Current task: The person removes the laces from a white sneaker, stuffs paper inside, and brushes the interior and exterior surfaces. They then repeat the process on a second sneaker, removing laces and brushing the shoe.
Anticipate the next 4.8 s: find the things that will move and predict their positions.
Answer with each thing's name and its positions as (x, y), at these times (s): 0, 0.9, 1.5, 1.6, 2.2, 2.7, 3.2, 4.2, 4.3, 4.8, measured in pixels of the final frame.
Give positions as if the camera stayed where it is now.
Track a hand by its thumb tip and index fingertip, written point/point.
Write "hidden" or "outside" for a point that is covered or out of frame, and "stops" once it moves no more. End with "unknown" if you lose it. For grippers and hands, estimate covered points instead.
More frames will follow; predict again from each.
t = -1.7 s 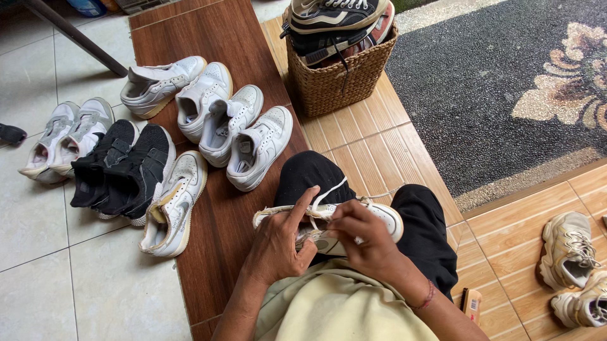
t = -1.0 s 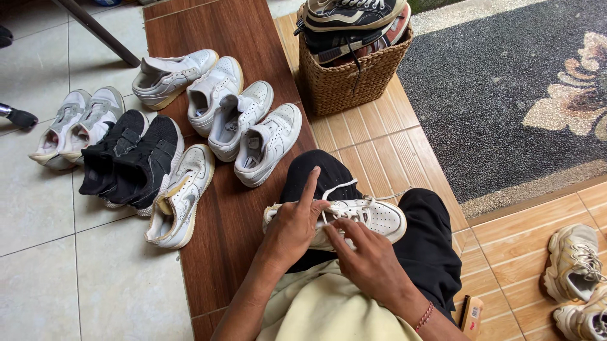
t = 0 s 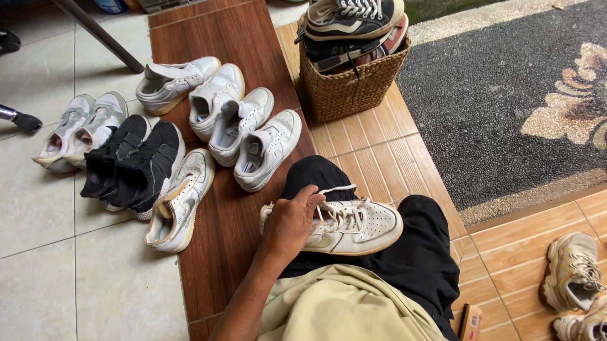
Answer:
white shoelace: (340, 216) (328, 211) (329, 205) (329, 203) (331, 228) (334, 232) (333, 208) (327, 231) (330, 239) (333, 234)
left hand: (321, 196)/(317, 190) (310, 212)/(312, 195) (313, 211)/(311, 203) (314, 211)/(310, 204) (317, 209)/(312, 207) (317, 208)/(314, 208) (323, 211)/(318, 209) (309, 199)/(307, 199) (309, 202)/(307, 195) (320, 220)/(321, 197)
right hand: (373, 248)/(375, 238) (332, 231)/(333, 234) (329, 225)/(330, 221) (320, 223)/(321, 220) (342, 258)/(343, 236) (356, 295)/(351, 293) (331, 232)/(331, 231) (338, 306)/(344, 305) (354, 285)/(373, 296) (340, 233)/(341, 229)

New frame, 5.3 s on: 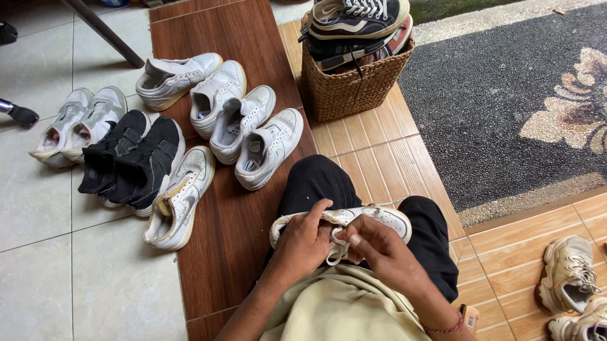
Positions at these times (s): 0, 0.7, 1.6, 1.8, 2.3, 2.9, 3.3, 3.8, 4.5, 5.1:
white shoelace: (339, 242) (348, 235) (349, 223) (408, 222) (362, 216) (359, 225) (363, 201) (358, 235) (356, 235) (358, 229)
left hand: (325, 226)/(328, 202) (330, 217)/(329, 200) (324, 217)/(324, 198) (320, 215)/(320, 197) (324, 218)/(322, 199) (329, 224)/(330, 205) (335, 233)/(334, 212) stops
right hand: (353, 239)/(352, 242) (376, 244)/(373, 226) (358, 249)/(348, 233) (466, 222)/(471, 214) (350, 248)/(346, 230) (374, 222)/(374, 221) (350, 238)/(349, 222) (372, 235)/(363, 221) (378, 228)/(364, 215) (379, 228)/(359, 210)

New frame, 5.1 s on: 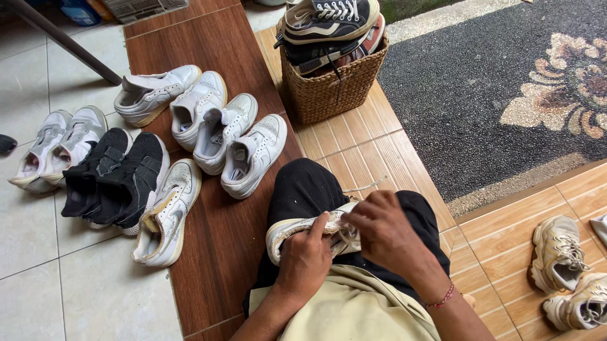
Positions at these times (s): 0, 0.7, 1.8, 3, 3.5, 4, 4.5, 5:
white perforated sneaker: (334, 231) (338, 231) (334, 226) (314, 224) (318, 221) (319, 216) stops
white shoelace: (348, 230) (365, 220) (357, 214) (334, 212) (332, 229) (338, 207) (337, 218) (329, 238)
left hand: (324, 237)/(325, 214) (324, 235)/(326, 214) (329, 230)/(325, 213) (307, 228)/(293, 209) (312, 227)/(307, 214) (310, 235)/(312, 206) stops
right hand: (369, 227)/(347, 211) (426, 164)/(416, 161) (349, 239)/(350, 232) (345, 219)/(347, 211) (350, 270)/(351, 266) (328, 237)/(326, 229) (360, 238)/(362, 227) (387, 295)/(393, 303)

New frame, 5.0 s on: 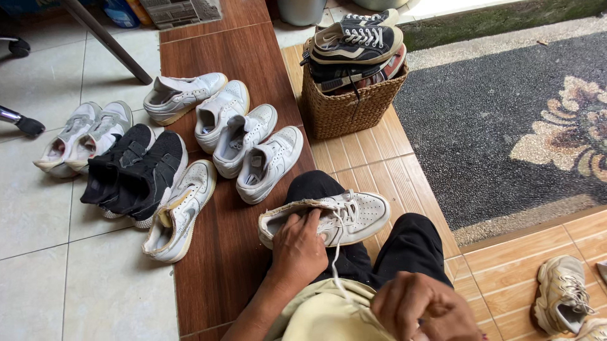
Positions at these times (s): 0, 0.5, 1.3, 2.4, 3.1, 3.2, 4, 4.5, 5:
white shoelace: (339, 242) (342, 264) (347, 236) (355, 226) (357, 232) (357, 234) (354, 222) (356, 219) (356, 213)
left hand: (321, 237)/(319, 210) (328, 214)/(317, 231) (329, 219)/(318, 231) (333, 221)/(321, 231) (336, 219)/(324, 229) (335, 219)/(323, 229) (335, 214)/(321, 228) (336, 245)/(332, 229) (332, 254)/(343, 234)
right hand: (392, 301)/(397, 310) (344, 225)/(341, 219) (348, 213)/(346, 208) (377, 199)/(368, 187) (412, 179)/(411, 158) (378, 212)/(363, 197) (367, 230)/(364, 225) (351, 234)/(352, 233) (353, 230)/(355, 225)

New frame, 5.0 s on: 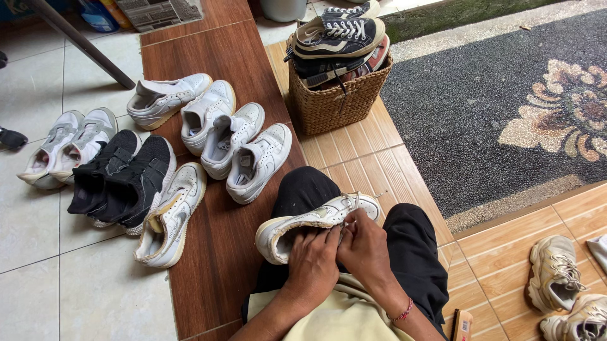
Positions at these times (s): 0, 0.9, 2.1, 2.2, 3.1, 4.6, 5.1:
white perforated sneaker: (321, 222) (317, 221) (300, 215) (300, 212) (305, 216) stops
white shoelace: (349, 210) (336, 212) (320, 209) (318, 198) (324, 215) (329, 240) (330, 214)
left hand: (328, 252)/(337, 231) (320, 229)/(326, 215) (297, 216)/(297, 205) (298, 216)/(297, 203) (302, 223)/(305, 215) (307, 222)/(310, 213) (305, 223)/(311, 213)
right hand: (347, 227)/(349, 222) (349, 238)/(333, 222) (340, 232)/(335, 231) (342, 227)/(325, 220) (331, 250)/(326, 249) (361, 271)/(364, 262) (321, 253)/(324, 253)

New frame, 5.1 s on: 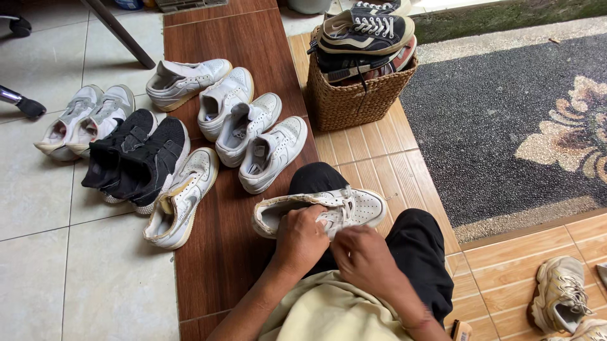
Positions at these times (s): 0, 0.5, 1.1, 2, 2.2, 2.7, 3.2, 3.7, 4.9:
white shoelace: (345, 212) (346, 255) (347, 255) (351, 230) (349, 236) (352, 223) (425, 191) (375, 210) (363, 239)
left hand: (319, 218)/(325, 210) (339, 211)/(334, 216) (335, 214)/(331, 223) (332, 212)/(328, 219) (334, 215)/(330, 222) (335, 215)/(332, 221) (340, 217)/(334, 229) (338, 219)/(330, 231) (334, 200)/(329, 211)
right hand: (333, 251)/(335, 251) (351, 213)/(352, 204) (353, 214)/(357, 204) (379, 204)/(384, 195) (355, 215)/(354, 198) (377, 209)/(377, 190) (533, 166)/(527, 170) (427, 171)/(426, 170) (392, 312)/(393, 305)

